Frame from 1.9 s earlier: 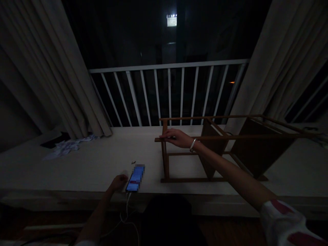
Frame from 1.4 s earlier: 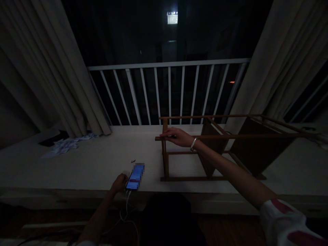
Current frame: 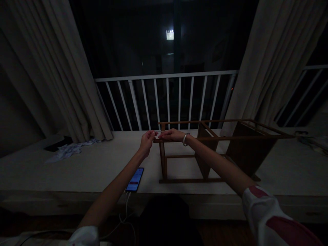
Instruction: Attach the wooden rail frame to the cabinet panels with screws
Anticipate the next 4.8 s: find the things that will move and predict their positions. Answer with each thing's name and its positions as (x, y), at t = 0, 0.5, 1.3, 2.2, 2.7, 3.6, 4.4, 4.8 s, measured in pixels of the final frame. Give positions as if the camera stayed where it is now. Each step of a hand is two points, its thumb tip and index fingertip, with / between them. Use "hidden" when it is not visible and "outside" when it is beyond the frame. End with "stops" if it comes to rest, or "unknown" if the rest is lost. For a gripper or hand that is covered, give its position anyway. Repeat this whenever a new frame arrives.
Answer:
small metal hex key: (156, 132) (160, 133) (162, 134) (163, 135) (163, 136) (161, 136) (159, 133) (159, 133)
left hand: (155, 133)/(156, 133) (159, 134)/(160, 135) (158, 137)/(160, 137) (159, 138)/(160, 137) stops
right hand: (163, 138)/(159, 138) (164, 136)/(161, 134) (163, 135)/(163, 135) (163, 137)/(163, 136) (164, 136)/(163, 135) (162, 137)/(162, 137) (156, 131)/(157, 131) (156, 129)/(157, 129)

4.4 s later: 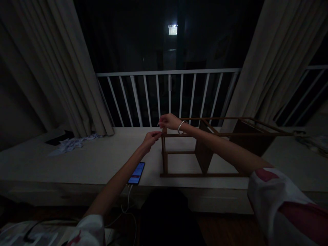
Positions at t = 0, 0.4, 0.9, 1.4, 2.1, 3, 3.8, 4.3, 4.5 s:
left hand: (161, 134)/(163, 133) (161, 134)/(163, 133) (161, 133)/(163, 132) (161, 133)/(163, 132) (162, 133)/(163, 130) (163, 130)/(164, 130) (154, 142)/(157, 141) (163, 166)/(160, 161) (164, 170)/(162, 166)

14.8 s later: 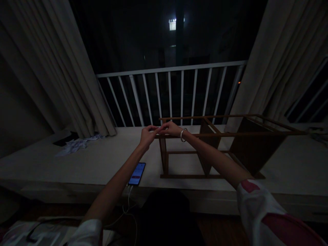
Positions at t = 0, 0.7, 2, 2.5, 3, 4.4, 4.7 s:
left hand: (161, 129)/(159, 129) (160, 129)/(159, 130) (161, 130)/(160, 129) (159, 130)/(159, 131) (158, 131)/(159, 130) (156, 138)/(158, 136) (155, 139)/(157, 135)
right hand: (160, 134)/(159, 133) (160, 134)/(159, 133) (160, 133)/(160, 133) (159, 136)/(158, 133) (158, 131)/(160, 126) (154, 130)/(157, 129) (153, 130)/(157, 129)

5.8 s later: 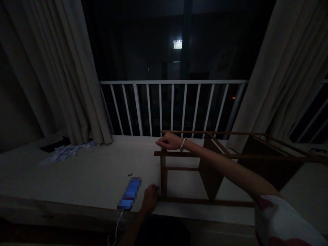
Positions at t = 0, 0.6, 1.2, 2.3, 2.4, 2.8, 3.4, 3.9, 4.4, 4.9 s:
left hand: (157, 193)/(160, 189) (162, 197)/(162, 190) stops
right hand: (158, 144)/(167, 147) (157, 142)/(167, 145) (158, 141)/(166, 144) (159, 140)/(161, 145) stops

